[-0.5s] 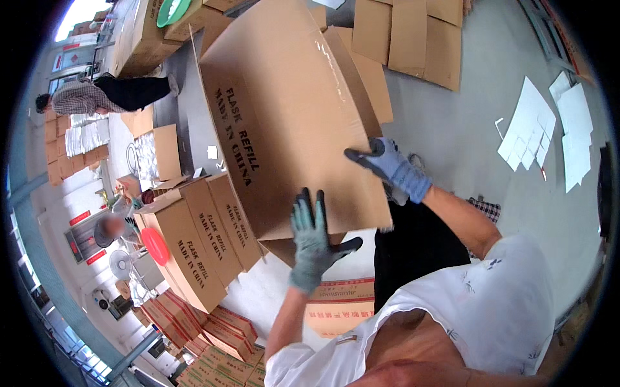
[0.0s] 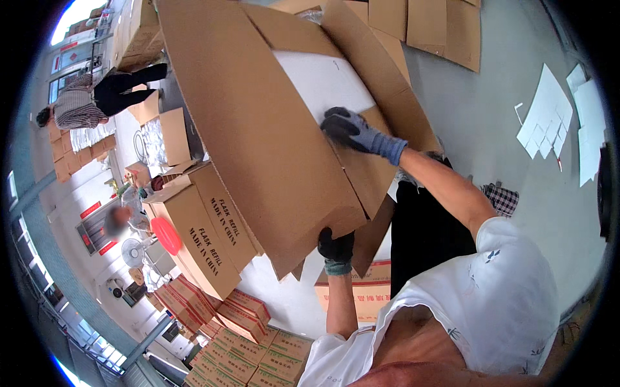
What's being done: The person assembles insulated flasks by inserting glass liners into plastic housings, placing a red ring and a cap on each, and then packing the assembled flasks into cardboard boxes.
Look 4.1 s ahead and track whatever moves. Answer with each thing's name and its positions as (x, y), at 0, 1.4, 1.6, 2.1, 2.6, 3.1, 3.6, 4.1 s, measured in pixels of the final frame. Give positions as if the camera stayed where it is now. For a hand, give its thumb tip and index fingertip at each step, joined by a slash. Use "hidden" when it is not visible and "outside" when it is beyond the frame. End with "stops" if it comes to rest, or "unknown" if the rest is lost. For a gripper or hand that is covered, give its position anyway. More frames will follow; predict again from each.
brown cardboard flask refill box: (286, 135) (352, 49) (331, 35) (358, 64) (360, 44) outside outside outside
white packing sheet: (325, 85) (453, 64) (503, 80) (560, 118) (536, 79) stops
left hand: (320, 232)/(322, 213) (392, 80)/(387, 77) (329, 72)/(326, 70) (370, 94)/(359, 89) (308, 170)/(325, 171) (361, 96)/(372, 86) (443, 51)/(443, 57) (450, 63)/(441, 64)
right hand: (332, 132)/(326, 124) (533, 112)/(525, 103) (556, 147)/(552, 149) (529, 123)/(522, 125) (365, 98)/(369, 96) (479, 10)/(476, 7) (508, 50)/(508, 55) (561, 89)/(555, 84)

